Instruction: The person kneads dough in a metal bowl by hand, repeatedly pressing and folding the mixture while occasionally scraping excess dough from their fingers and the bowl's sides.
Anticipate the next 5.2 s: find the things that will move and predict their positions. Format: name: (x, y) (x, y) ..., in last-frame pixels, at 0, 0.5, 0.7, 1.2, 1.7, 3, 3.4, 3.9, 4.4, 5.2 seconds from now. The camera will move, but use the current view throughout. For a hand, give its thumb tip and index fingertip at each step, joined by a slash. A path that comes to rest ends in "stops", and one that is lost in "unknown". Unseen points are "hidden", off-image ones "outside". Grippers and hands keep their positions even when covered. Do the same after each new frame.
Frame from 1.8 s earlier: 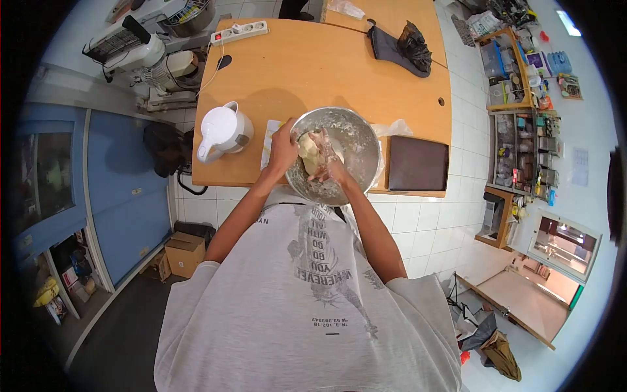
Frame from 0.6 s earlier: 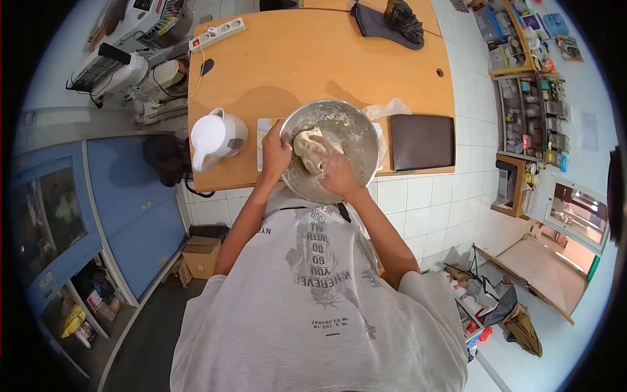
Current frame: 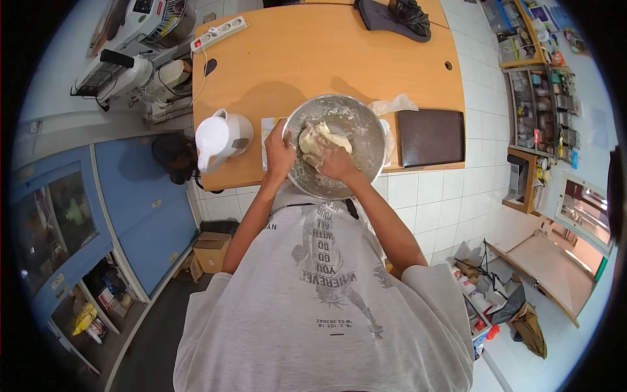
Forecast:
pale dough lump: (321, 142) (326, 144) (327, 141) (329, 141) (335, 149) (322, 137) stops
right hand: (311, 159)/(313, 130) (315, 157)/(319, 131) (310, 148)/(320, 127) (310, 160)/(325, 133) (308, 175)/(310, 145) (301, 143)/(302, 124) (302, 173)/(304, 138) (302, 168)/(294, 139) (295, 136)/(309, 117) (299, 152)/(311, 125)

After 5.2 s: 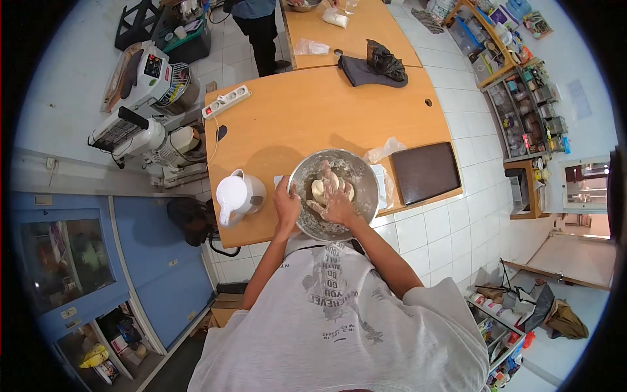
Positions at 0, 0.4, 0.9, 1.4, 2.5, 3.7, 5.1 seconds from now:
right hand: (309, 203)/(317, 178) (314, 195)/(333, 168) (311, 186)/(327, 173) (321, 218)/(327, 188) (319, 196)/(313, 172) (310, 197)/(307, 185) (313, 208)/(308, 186)

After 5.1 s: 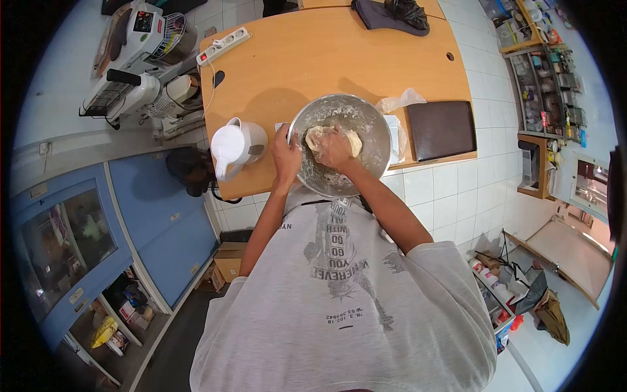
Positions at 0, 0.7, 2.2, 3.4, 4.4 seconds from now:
pale dough lump: (333, 141) (328, 140) (328, 138) (325, 142) (317, 139)
right hand: (319, 159)/(314, 134) (332, 176)/(319, 153) (316, 164)/(317, 148) (329, 151)/(334, 132) (316, 155)/(323, 125)

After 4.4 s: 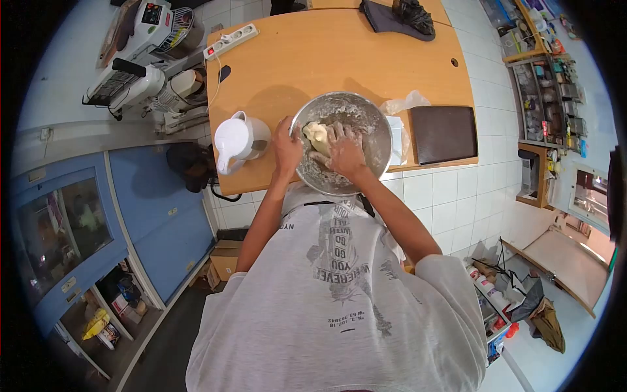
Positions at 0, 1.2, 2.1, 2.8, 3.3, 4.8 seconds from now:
pale dough lump: (321, 136) (328, 137) (324, 135) (328, 137) (328, 139) (340, 141)
right hand: (319, 152)/(328, 123) (345, 150)/(347, 129) (332, 155)/(343, 148) (318, 145)/(325, 116) (327, 147)/(332, 125) (320, 148)/(319, 126)

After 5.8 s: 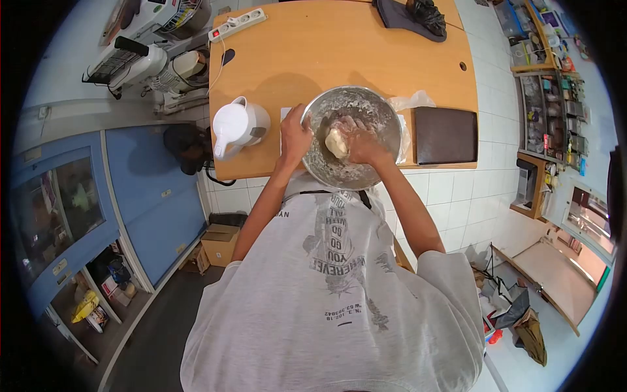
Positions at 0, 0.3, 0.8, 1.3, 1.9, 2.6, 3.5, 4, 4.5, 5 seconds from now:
right hand: (340, 157)/(334, 123) (335, 143)/(326, 125) (339, 155)/(333, 127) (323, 156)/(331, 117) (323, 133)/(331, 115) (345, 163)/(342, 129) (327, 161)/(327, 118) (334, 135)/(335, 122) (334, 140)/(332, 122) (334, 133)/(335, 120)

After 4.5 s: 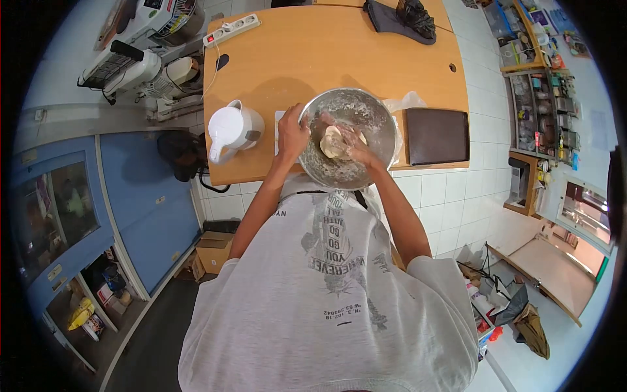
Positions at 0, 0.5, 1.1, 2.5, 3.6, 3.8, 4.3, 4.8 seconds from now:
right hand: (328, 141)/(326, 124) (328, 135)/(329, 122) (330, 150)/(325, 127) (315, 142)/(317, 129) (317, 144)/(319, 122) (320, 141)/(319, 125) (330, 137)/(321, 110) (322, 158)/(314, 133)

